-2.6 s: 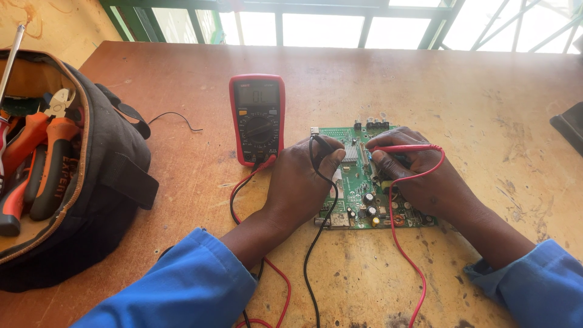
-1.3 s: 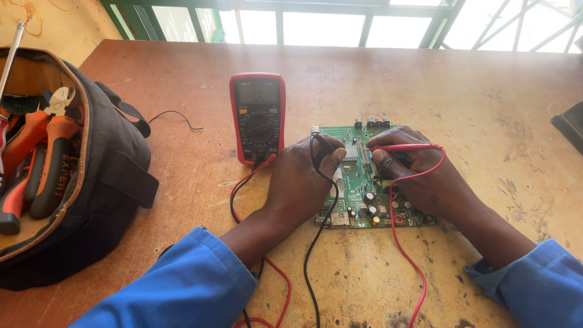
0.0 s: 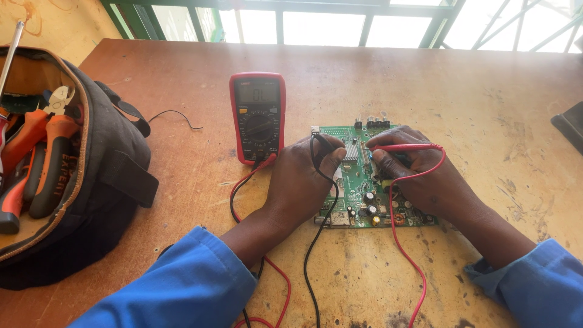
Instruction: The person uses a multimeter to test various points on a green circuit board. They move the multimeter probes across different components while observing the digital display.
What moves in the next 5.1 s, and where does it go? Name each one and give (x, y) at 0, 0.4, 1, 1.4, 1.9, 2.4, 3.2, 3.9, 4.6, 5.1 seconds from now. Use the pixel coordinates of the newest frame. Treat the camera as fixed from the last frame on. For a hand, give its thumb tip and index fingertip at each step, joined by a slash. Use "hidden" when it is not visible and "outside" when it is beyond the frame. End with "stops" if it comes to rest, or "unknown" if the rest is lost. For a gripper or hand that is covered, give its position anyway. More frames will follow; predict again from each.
red multimeter probe: (404, 148) (404, 148) (404, 147) (405, 147) (404, 146) (404, 147) (404, 147) (404, 146) (450, 118) (453, 113)
right hand: (373, 152)/(367, 147) (374, 151)/(368, 146) (372, 152)/(369, 146) (372, 151)/(367, 146) (372, 152)/(369, 146) (373, 151)/(368, 146) (372, 153)/(369, 147) (372, 151)/(368, 146) (416, 120)/(406, 119) (421, 119)/(413, 124)

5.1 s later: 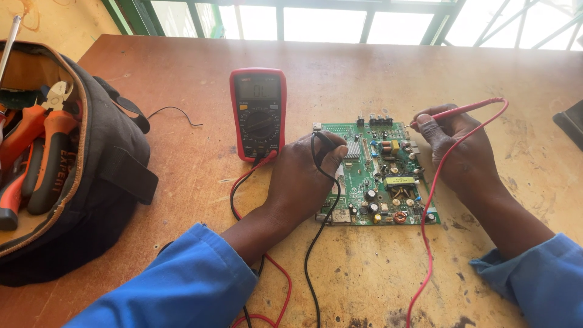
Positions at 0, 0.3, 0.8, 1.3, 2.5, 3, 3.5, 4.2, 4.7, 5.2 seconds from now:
red multimeter probe: (455, 111) (453, 113) (443, 117) (443, 119) (439, 119) (438, 120) (436, 122) stops
right hand: (422, 117)/(414, 122) (422, 121)/(412, 130) (418, 127)/(408, 136) (419, 129)/(409, 132) (415, 127)/(409, 137) (415, 128)/(407, 138) stops

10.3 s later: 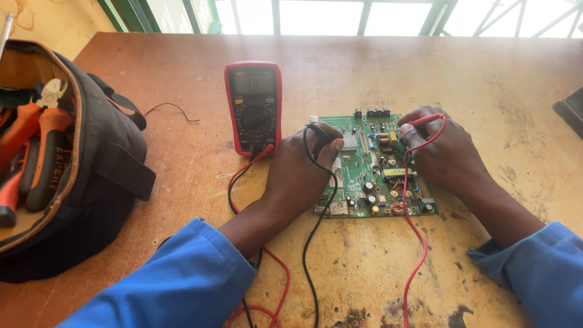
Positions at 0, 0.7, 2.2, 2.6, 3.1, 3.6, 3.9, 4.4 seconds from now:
red multimeter probe: (424, 120) (425, 119) (449, 105) (429, 112) (427, 112) (427, 111) (428, 110) (412, 103)
right hand: (407, 127)/(400, 131) (407, 126)/(401, 130) (418, 114)/(406, 118) (400, 133)/(398, 137) (400, 129)/(397, 137) (397, 126)/(402, 142) (397, 127)/(400, 142) (388, 126)/(387, 135)

